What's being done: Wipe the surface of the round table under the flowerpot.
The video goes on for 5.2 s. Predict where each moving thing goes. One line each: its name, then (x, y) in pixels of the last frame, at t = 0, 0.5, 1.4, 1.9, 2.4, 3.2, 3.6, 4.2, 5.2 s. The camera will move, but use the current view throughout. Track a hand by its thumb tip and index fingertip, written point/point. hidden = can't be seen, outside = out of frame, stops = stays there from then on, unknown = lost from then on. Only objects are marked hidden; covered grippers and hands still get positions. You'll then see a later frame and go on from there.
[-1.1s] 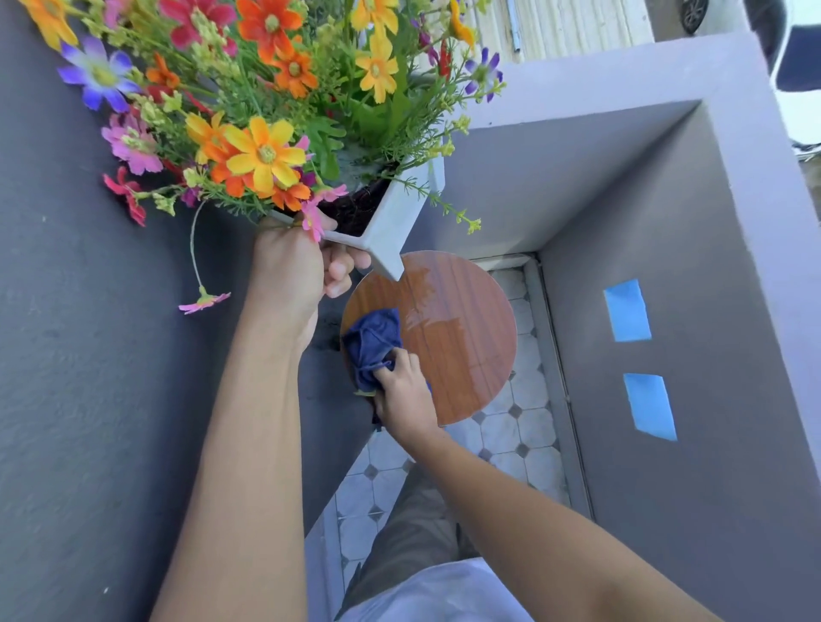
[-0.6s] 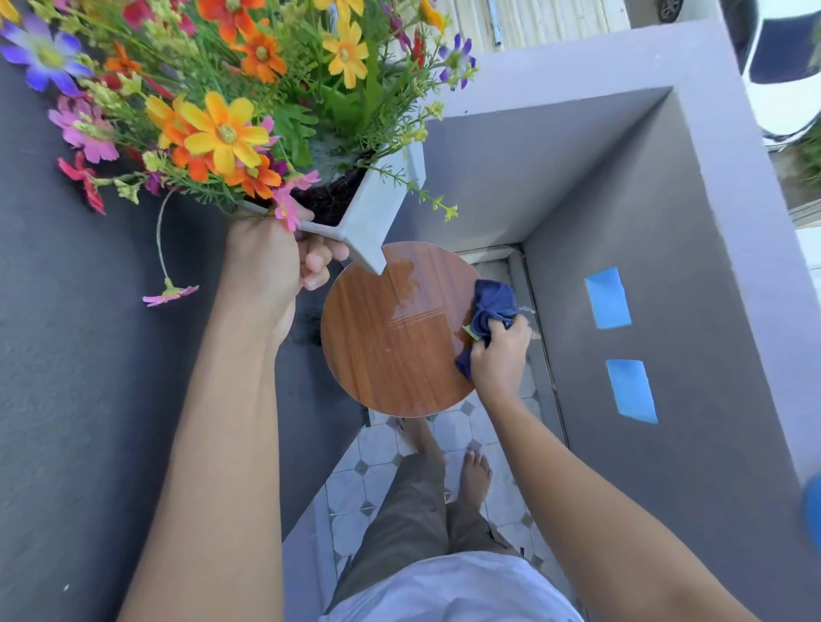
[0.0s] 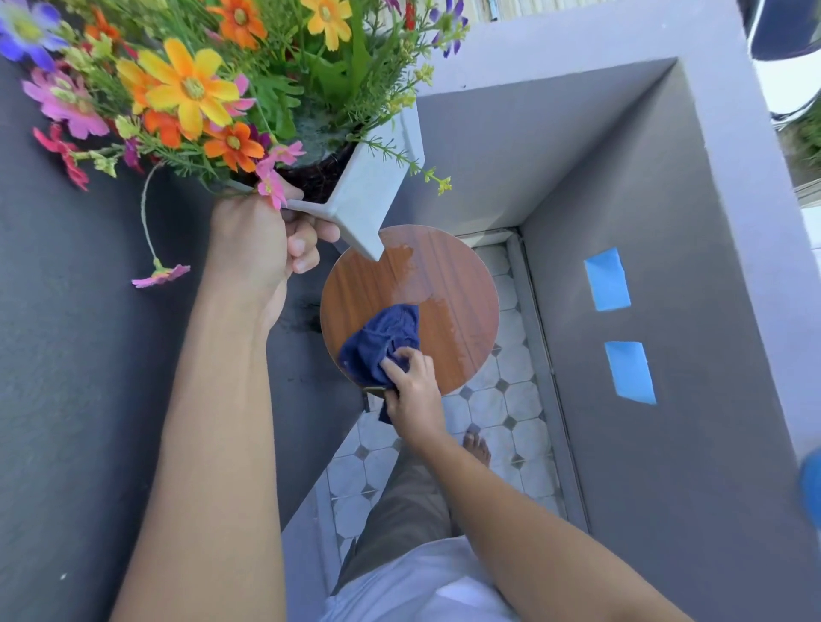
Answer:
white flowerpot with colorful flowers: (282, 115) (290, 114) (286, 126) (289, 122) (292, 130) (288, 118) (293, 123) (291, 128) (328, 218)
dark blue rag: (378, 344) (464, 309) (473, 293) (389, 305) (355, 310) (340, 283) (445, 297) (329, 297) (410, 332)
left hand: (294, 208)/(299, 206) (298, 207)/(303, 208) (295, 211)/(298, 211) (293, 210)/(299, 209) (297, 215)/(300, 215) (279, 206)/(288, 207) (279, 204)/(290, 210) (280, 227)/(284, 221) (358, 303)/(371, 295)
right hand: (399, 394)/(382, 363) (476, 352)/(469, 326) (490, 314)/(487, 283) (397, 337)/(408, 304) (383, 325)/(372, 301) (340, 319)/(337, 297) (459, 328)/(456, 304) (341, 342)/(331, 315) (431, 364)/(420, 338)

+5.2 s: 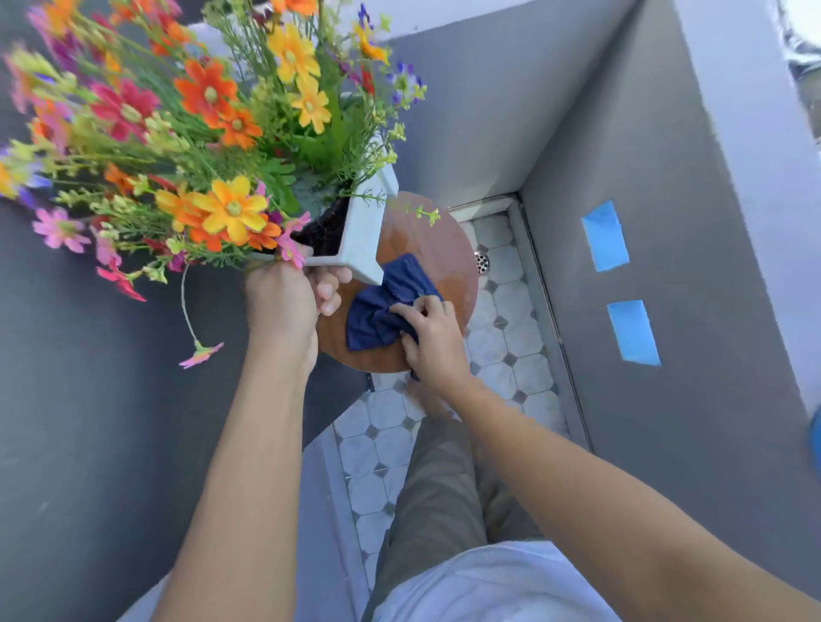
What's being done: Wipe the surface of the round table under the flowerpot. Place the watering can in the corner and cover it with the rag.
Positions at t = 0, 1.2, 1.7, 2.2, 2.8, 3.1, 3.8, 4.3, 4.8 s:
white flowerpot with colorful flowers: (282, 186) (374, 282) (370, 265) (370, 265) (370, 265) (370, 265) (370, 265) hidden hidden
dark blue rag: (386, 303) (591, 374) outside outside outside outside (583, 314) (535, 279) (513, 246)
blue watering can: (816, 436) (816, 436) (816, 436) outside outside (730, 367) (511, 309) (500, 274) (494, 258)
left hand: (301, 267)/(310, 257) (455, 336)/(475, 344) outside outside outside outside (520, 298)/(524, 305) (494, 263)/(502, 266) (488, 226)/(492, 243)
right hand: (410, 334)/(398, 308) (605, 366)/(598, 331) outside unknown

